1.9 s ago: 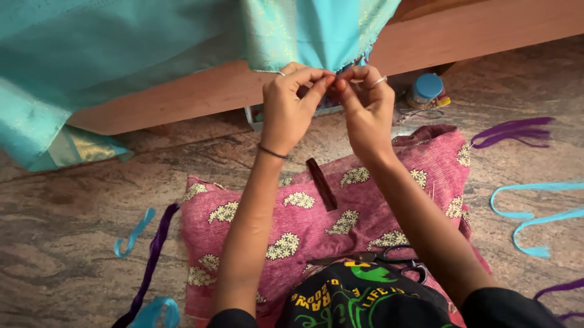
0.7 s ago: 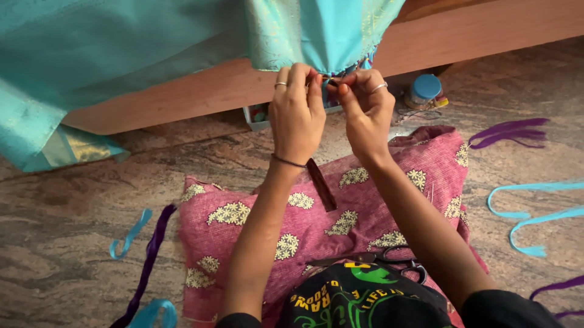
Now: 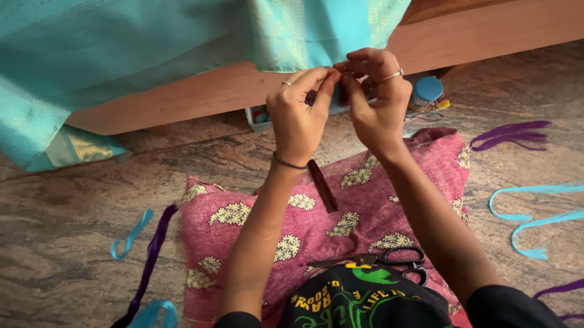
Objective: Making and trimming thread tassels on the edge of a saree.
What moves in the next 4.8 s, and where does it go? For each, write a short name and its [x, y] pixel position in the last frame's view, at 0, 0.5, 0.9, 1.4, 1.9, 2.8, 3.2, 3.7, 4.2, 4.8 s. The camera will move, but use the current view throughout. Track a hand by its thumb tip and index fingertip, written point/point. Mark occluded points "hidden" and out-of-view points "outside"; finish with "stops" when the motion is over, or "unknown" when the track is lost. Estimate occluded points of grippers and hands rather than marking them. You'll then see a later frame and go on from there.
black-handled metal scissors: [372, 259] [372, 259] [372, 259] [372, 259] [372, 259] [367, 260] [378, 247] [396, 145] [391, 135] [389, 135]
turquoise saree with gold border: [303, 35] [299, 30] [305, 26] [308, 25] [313, 29] [316, 39] stops
small bunch of blue and purple thread ends: hidden hidden hidden [345, 88] hidden hidden [336, 76] stops
left hand: [337, 75]/[331, 71] [340, 70]/[333, 69] [334, 68]/[331, 69] [330, 58]/[335, 67] [355, 66]/[333, 79] [337, 70]/[316, 77] [306, 81]/[298, 84] [303, 73]/[308, 79] [306, 77]/[308, 82] [308, 80]/[310, 86]
right hand: [347, 73]/[351, 62] [350, 67]/[348, 60] [347, 74]/[349, 73] [376, 63]/[375, 56] [357, 60]/[358, 59] [394, 270]/[393, 265] [408, 265]/[404, 251] [422, 182]/[418, 187] [416, 169]/[409, 173] [408, 173]/[411, 176]

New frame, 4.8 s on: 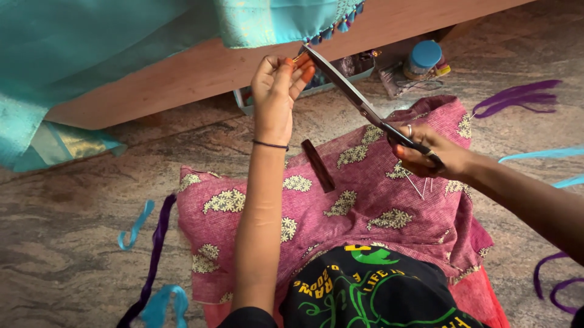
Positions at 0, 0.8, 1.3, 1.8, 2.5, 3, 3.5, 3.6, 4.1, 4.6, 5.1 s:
black-handled metal scissors: [370, 114] [369, 221] [361, 240] [361, 240] [361, 240] [361, 240] [361, 240] [361, 240] [364, 239] [387, 206] [405, 59]
dark brown comb: [318, 166] [318, 166] [318, 166] [318, 157] [340, 36] [347, 34] [350, 174] [357, 197] [366, 191] stops
turquoise saree with gold border: [270, 20] [270, 20] [270, 20] [270, 20] [256, 1] [259, 3] [262, 5] [266, 10] [268, 23] [267, 20] [264, 21]
small bunch of blue and purple thread ends: [306, 53] [306, 53] [306, 53] [306, 53] [305, 66] [307, 65] [303, 61] [304, 61] [305, 61] [306, 69] [304, 66]
left hand: [286, 60]/[289, 66] [271, 80]/[271, 76] [274, 92]/[270, 91] [288, 81]/[290, 70] [270, 28]/[291, 20] [266, 28]/[306, 36] [297, 40]/[306, 40] [295, 46]/[296, 49] [303, 41]/[310, 41] [302, 47]/[312, 50] [299, 50]/[312, 50]
right hand: [400, 152]/[404, 154] [395, 239]/[397, 237] [365, 221]/[371, 214] [316, 166]/[319, 156] [348, 46]/[340, 45] [351, 43]/[337, 45] [359, 173]/[349, 169] [355, 209]/[350, 198] [389, 245]/[395, 237] [415, 234]/[413, 210] [437, 118]/[448, 81]

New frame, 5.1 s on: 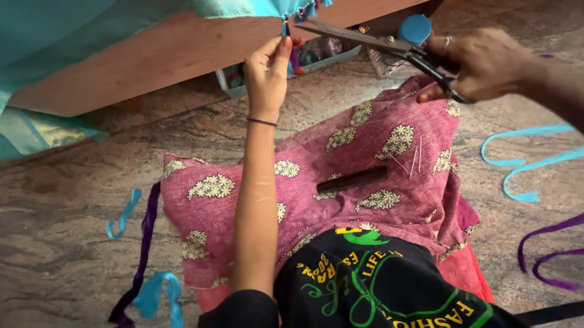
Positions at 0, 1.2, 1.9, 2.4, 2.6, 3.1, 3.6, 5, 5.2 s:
black-handled metal scissors: [392, 46] [373, 34] [381, 61] [369, 241] [367, 232] [364, 224] [363, 214] [369, 219] [369, 219]
turquoise saree with gold border: [246, 7] [253, 8] [261, 8] [261, 8] [261, 8] [261, 8] outside outside outside
small bunch of blue and purple thread ends: [291, 55] [296, 54] [282, 66] [260, 90] hidden hidden hidden hidden hidden
left hand: [286, 38]/[300, 38] [290, 39]/[294, 39] [275, 54]/[284, 59] [252, 81]/[254, 81] [258, 78]/[244, 73] [260, 84]/[261, 89] [262, 29]/[271, 15] [291, 42]/[311, 28] [297, 33]/[323, 22]
right hand: [426, 107]/[437, 70] [412, 88]/[426, 51] [415, 113]/[431, 89] [396, 270]/[405, 255] [389, 265]/[402, 251] [391, 255]/[393, 241] [392, 241]/[393, 228] outside outside

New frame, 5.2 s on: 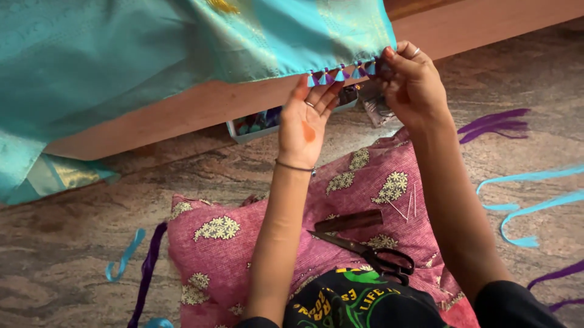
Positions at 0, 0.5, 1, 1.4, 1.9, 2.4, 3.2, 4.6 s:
black-handled metal scissors: [367, 252] [367, 252] [367, 252] [367, 252] [367, 252] [367, 252] [365, 247] [387, 97]
turquoise saree with gold border: [272, 35] [279, 33] [282, 31] [275, 35] [278, 34] [274, 41] [268, 49] [261, 56]
left hand: [299, 82]/[322, 72] [339, 85]/[333, 74] [299, 84]/[332, 70] [341, 82]/[343, 78] [285, 89]/[329, 74] [294, 78]/[301, 80] [303, 76]/[295, 58] [293, 77]/[298, 77]
right hand: [389, 50]/[391, 51] [391, 54]/[393, 58] [396, 46]/[395, 52] [393, 47]/[390, 51] [396, 46]/[392, 51] [392, 52]/[388, 55] [384, 273]/[384, 261] [429, 125]/[418, 102]

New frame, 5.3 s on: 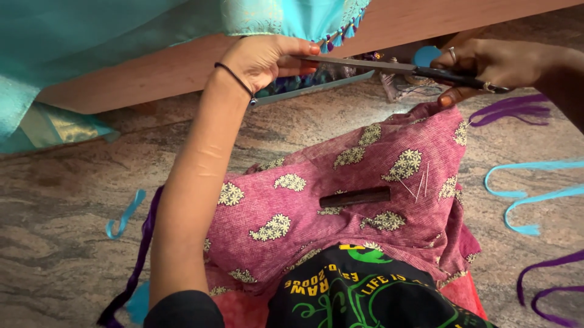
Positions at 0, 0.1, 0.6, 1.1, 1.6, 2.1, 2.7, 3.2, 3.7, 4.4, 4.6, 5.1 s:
black-handled metal scissors: [405, 69] [407, 71] [411, 72] [406, 67] [407, 70] [408, 69] [416, 78] [412, 73] [415, 78] [416, 71] [415, 73] [419, 75]
right hand: [440, 107]/[445, 89] [440, 108]/[444, 93] [449, 110]/[437, 88] [436, 106]/[437, 87] [435, 108]/[421, 84] [444, 106]/[429, 86] [453, 110]/[457, 98] [444, 108]/[454, 95] [448, 114]/[449, 97] [437, 109]/[436, 91] [438, 111]/[438, 93] [442, 109]/[451, 97]

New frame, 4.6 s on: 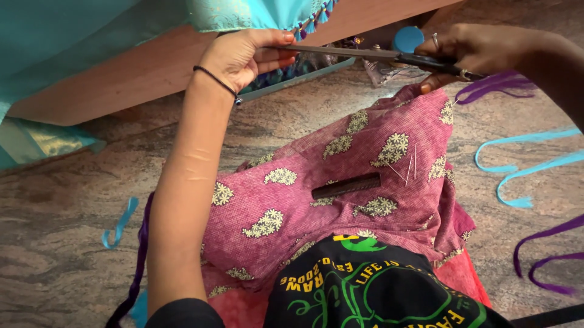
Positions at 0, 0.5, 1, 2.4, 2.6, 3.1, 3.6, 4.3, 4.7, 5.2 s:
black-handled metal scissors: [389, 56] [395, 59] [392, 56] [359, 224] [336, 224] stops
turquoise saree with gold border: [248, 13] [248, 12] [250, 12] [245, 5] outside outside outside outside outside outside
left hand: [284, 36]/[287, 34] [284, 34]/[286, 34] [285, 36]/[287, 33] [280, 40]/[288, 41] [276, 47]/[287, 52] [275, 58]/[282, 63] [267, 60]/[279, 67] [293, 43]/[277, 37] [270, 53]/[266, 40] [275, 47]/[267, 46]
right hand: [422, 93]/[421, 75] [427, 91]/[435, 78] [425, 91]/[428, 76] [392, 244]/[390, 229] [357, 187]/[352, 174] [291, 43]/[285, 51] [269, 46]/[260, 55] [278, 56]/[268, 56] [277, 60]/[273, 58] [299, 117]/[299, 114]

